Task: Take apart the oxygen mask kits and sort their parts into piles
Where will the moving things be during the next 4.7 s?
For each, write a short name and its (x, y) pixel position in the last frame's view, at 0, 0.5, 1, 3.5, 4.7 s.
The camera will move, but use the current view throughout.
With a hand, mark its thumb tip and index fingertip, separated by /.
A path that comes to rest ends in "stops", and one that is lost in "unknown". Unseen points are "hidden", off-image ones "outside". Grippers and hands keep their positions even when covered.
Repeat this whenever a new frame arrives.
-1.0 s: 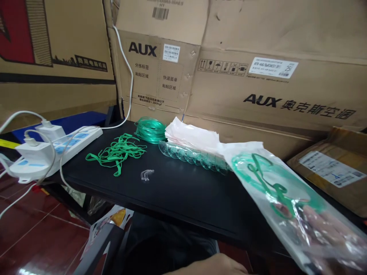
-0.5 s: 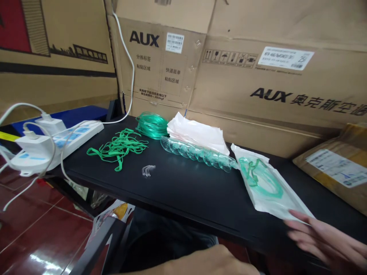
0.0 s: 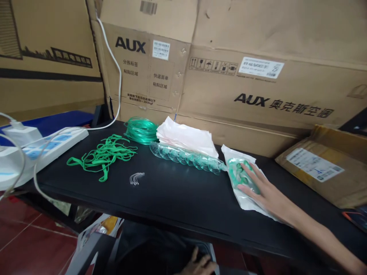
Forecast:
oxygen mask kit in white pouch: (248, 181) (237, 161) (229, 159) (240, 163) (240, 163)
left hand: outside (215, 257)/(216, 257) (214, 255)/(218, 255) (153, 169)/(149, 169) (170, 184)/(169, 187)
right hand: (243, 179)/(244, 162) (228, 165)/(230, 151) (223, 163)/(220, 151) (230, 206)/(221, 184) (198, 193)/(199, 176)

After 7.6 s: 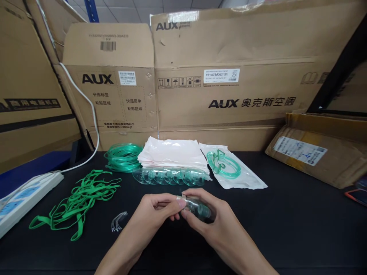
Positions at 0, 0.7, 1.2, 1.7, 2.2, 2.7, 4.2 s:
clear green oxygen mask: (196, 208) (196, 203) (189, 206) (192, 208) (192, 211) (191, 214) (188, 216)
small metal nose clip: (183, 198) (184, 188) (185, 193) (184, 198) (185, 200) stops
left hand: (187, 198)/(187, 208) (182, 190)/(183, 200) (183, 194)/(185, 199) (181, 200)/(183, 203) (181, 199)/(182, 205) (186, 199)/(185, 208) (181, 196)/(181, 214)
right hand: (185, 209)/(181, 198) (186, 200)/(179, 192) (189, 195)/(185, 194) (183, 200)/(187, 198) (185, 207)/(186, 200) (188, 199)/(188, 204) (189, 196)/(187, 211)

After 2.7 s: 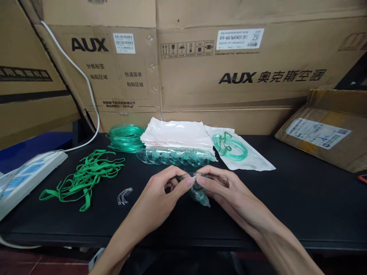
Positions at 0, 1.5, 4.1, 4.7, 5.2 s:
clear green oxygen mask: (198, 192) (196, 193) (194, 203) (194, 203) (194, 196)
green elastic strap: hidden hidden (188, 171) (186, 184) (182, 187)
left hand: (192, 178)/(191, 186) (188, 174)/(187, 191) (177, 130)/(172, 140) (164, 167)/(160, 166) (170, 219)/(171, 212)

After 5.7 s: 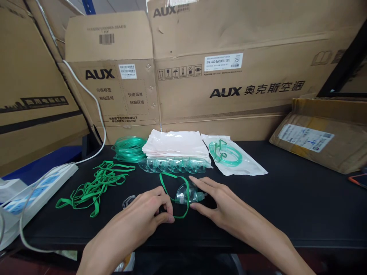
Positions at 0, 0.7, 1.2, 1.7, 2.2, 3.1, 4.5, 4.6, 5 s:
clear green oxygen mask: (188, 195) (197, 182) (201, 186) (199, 186) (201, 187) (193, 183) (188, 187) (188, 187) (180, 179)
green elastic strap: (181, 191) (179, 189) (177, 184) (179, 181) (180, 181) (180, 179) (183, 178) (183, 178) (186, 183)
left hand: (171, 214)/(169, 219) (183, 174)/(180, 176) (179, 172)/(179, 171) (179, 173)/(179, 168) (183, 173)/(182, 173) (191, 180)/(186, 179) (187, 183)/(189, 177) (186, 183)/(188, 177) (179, 177)/(176, 170)
right hand: (192, 206)/(190, 177) (200, 188)/(196, 176) (206, 183)/(196, 195) (206, 184)/(191, 189) (206, 182)/(192, 187) (197, 181)/(194, 181) (195, 183)/(192, 187) (196, 184)/(193, 189) (201, 187)/(202, 195)

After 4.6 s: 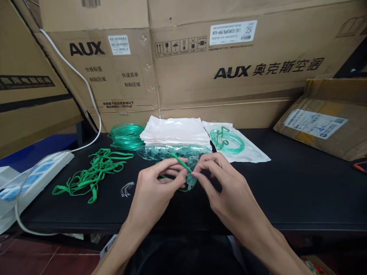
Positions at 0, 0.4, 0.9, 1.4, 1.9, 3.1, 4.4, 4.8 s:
clear green oxygen mask: (190, 173) (181, 164) (201, 170) (214, 188) (198, 194) (203, 192) (202, 166) (202, 163)
green elastic strap: (183, 164) (187, 169) (193, 171) (194, 183) (180, 194) (191, 197) (186, 176) (190, 173)
left hand: (187, 169)/(189, 163) (179, 163)/(176, 157) (189, 171)/(189, 171) (184, 164)/(182, 172) (185, 174)/(188, 176) (186, 193)/(191, 198) (181, 158)/(182, 161) (185, 164)/(187, 166)
right hand: (197, 170)/(195, 175) (203, 173)/(204, 182) (198, 164)/(198, 160) (205, 183)/(208, 182) (191, 208)/(184, 188) (196, 190)/(194, 185) (201, 172)/(196, 156) (202, 169)/(199, 151)

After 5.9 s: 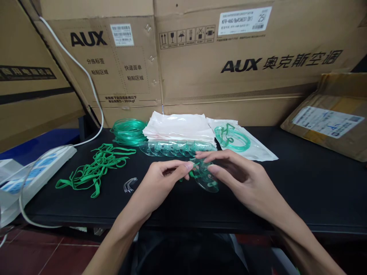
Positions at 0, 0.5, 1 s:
green elastic strap: (188, 175) (195, 175) (196, 179)
left hand: (193, 162)/(189, 179) (199, 166)/(196, 183) (198, 166)/(198, 186)
right hand: (207, 167)/(202, 165) (203, 170)/(200, 172) (209, 164)/(207, 170)

